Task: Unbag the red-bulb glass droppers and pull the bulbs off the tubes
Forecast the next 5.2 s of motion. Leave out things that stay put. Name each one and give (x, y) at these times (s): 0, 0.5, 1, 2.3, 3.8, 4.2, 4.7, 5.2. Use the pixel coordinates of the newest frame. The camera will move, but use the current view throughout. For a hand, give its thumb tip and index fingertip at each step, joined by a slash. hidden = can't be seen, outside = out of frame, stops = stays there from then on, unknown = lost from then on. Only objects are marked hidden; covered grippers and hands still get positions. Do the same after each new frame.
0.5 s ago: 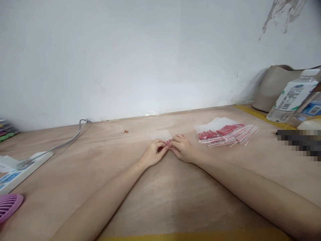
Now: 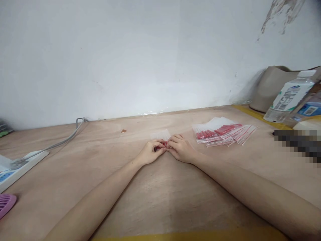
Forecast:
clear zip bag: (161, 139) (161, 138) (161, 138) (168, 148) (164, 146) (163, 145) (155, 146) (141, 145)
left hand: (166, 148)/(167, 150) (164, 144)/(165, 148) (164, 143)/(164, 147) (164, 150)/(165, 141) (163, 149)/(163, 140) (162, 149)/(162, 141) (152, 151)/(152, 142) (136, 151)/(135, 144)
right hand: (168, 148)/(168, 149) (167, 147)/(167, 148) (167, 146)/(166, 148) (178, 142)/(173, 144) (172, 143)/(170, 141) (171, 142)/(169, 140) (178, 136)/(176, 136) (177, 141)/(173, 138)

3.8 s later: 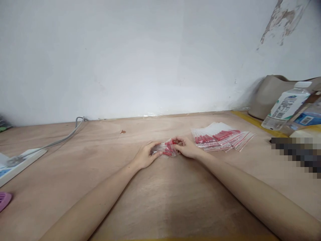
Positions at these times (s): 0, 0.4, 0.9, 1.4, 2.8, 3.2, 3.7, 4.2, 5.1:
clear zip bag: (163, 149) (162, 148) (154, 148) (140, 147) (141, 147) (140, 149) (140, 151) (140, 148) (124, 145)
three red-bulb droppers: hidden hidden hidden hidden hidden (149, 155) (151, 152) (180, 135) (172, 138)
left hand: (162, 152)/(163, 143) (161, 152)/(161, 144) (151, 154)/(151, 145) (135, 153)/(134, 146) (144, 153)/(148, 144) (143, 154)/(147, 143) (145, 155)/(148, 142) (142, 153)/(138, 150) (137, 150)/(135, 142)
right hand: (171, 146)/(169, 144) (170, 145)/(168, 143) (177, 139)/(175, 139) (176, 144)/(172, 141) (147, 151)/(148, 150) (147, 159)/(150, 157) (152, 155)/(151, 153) (184, 136)/(181, 132) (176, 144)/(170, 144)

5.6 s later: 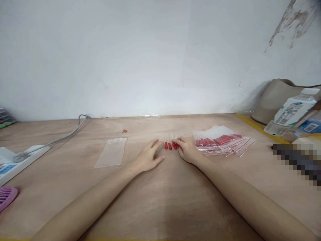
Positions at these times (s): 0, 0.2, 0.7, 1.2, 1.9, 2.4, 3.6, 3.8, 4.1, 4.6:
clear zip bag: hidden hidden hidden hidden hidden (216, 138) (156, 175) (157, 175) (157, 176) (153, 178)
left hand: (164, 156)/(164, 141) (174, 148)/(175, 139) (172, 142)/(177, 141) (160, 146)/(164, 145) (168, 149)/(169, 143) (143, 151)/(137, 141) (160, 166)/(165, 158) (164, 179)/(171, 163) (166, 169)/(172, 163) (166, 159)/(169, 162)
right hand: (181, 147)/(172, 142) (181, 147)/(175, 144) (182, 148)/(176, 146) (179, 148)/(177, 147) (175, 148)/(173, 144) (214, 140)/(217, 140) (168, 168)/(166, 165) (173, 158)/(174, 163) (168, 166)/(172, 165) (171, 168)/(169, 164)

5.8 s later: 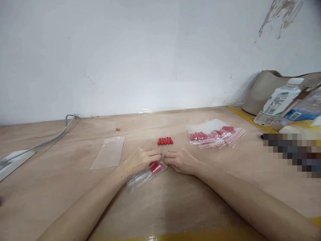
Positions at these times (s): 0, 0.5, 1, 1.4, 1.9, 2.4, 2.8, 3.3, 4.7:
clear zip bag: (147, 172) (146, 169) (150, 166) (151, 165) (151, 166) (152, 165) (149, 162) (147, 166) (148, 166)
three red-bulb droppers: hidden hidden hidden hidden (156, 162) (160, 156) (180, 131) (148, 136) (152, 140)
left hand: (156, 157)/(159, 161) (153, 153)/(157, 154) (157, 174)/(158, 153) (158, 174)/(158, 153) (158, 174)/(158, 153) (157, 173)/(156, 151) (152, 167)/(150, 149) (145, 131)/(146, 133) (152, 177)/(155, 157)
right hand: (167, 160)/(166, 165) (164, 156)/(163, 163) (160, 162)/(156, 161) (156, 164)/(156, 158) (155, 163)/(155, 158) (161, 153)/(162, 150) (185, 125)/(185, 124) (153, 138)/(148, 136) (160, 176)/(158, 169)

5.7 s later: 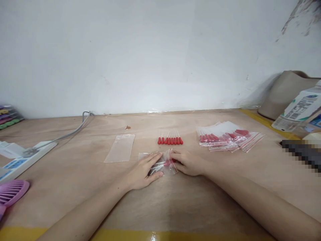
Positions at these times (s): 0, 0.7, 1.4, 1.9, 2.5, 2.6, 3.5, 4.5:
clear zip bag: (157, 165) (156, 167) (152, 170) (131, 149) (123, 150) stops
pair of red-bulb droppers: (168, 163) (187, 134) (162, 131) (160, 138) stops
left hand: (161, 174)/(163, 153) (159, 171)/(166, 165) (151, 155)/(148, 151) (127, 140)/(124, 145) (155, 134)/(156, 136) (158, 134)/(156, 135) (157, 137)/(156, 138) (160, 149)/(160, 147)
right hand: (173, 165)/(169, 164) (196, 133)/(191, 131) (163, 134)/(162, 136) (160, 138)/(162, 139) (164, 138)/(168, 139) (174, 138)/(177, 140) (219, 148)/(208, 139) (206, 143)/(205, 137)

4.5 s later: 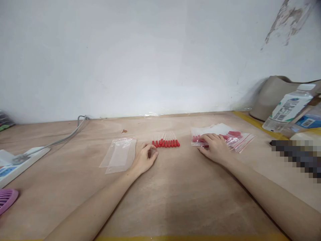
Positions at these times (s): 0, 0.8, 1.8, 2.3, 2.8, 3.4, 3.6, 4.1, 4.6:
clear zip bag with droppers: (205, 135) (203, 132) (161, 174) (165, 171) (162, 170) (160, 170) stops
left hand: (157, 152)/(156, 150) (156, 153)/(157, 151) (159, 156)/(161, 149) (169, 172)/(173, 158) (167, 163)/(176, 161) (169, 162)/(171, 164) stops
right hand: (201, 145)/(200, 139) (204, 137)/(205, 138) (168, 153)/(172, 156) (173, 165)/(172, 156) unknown

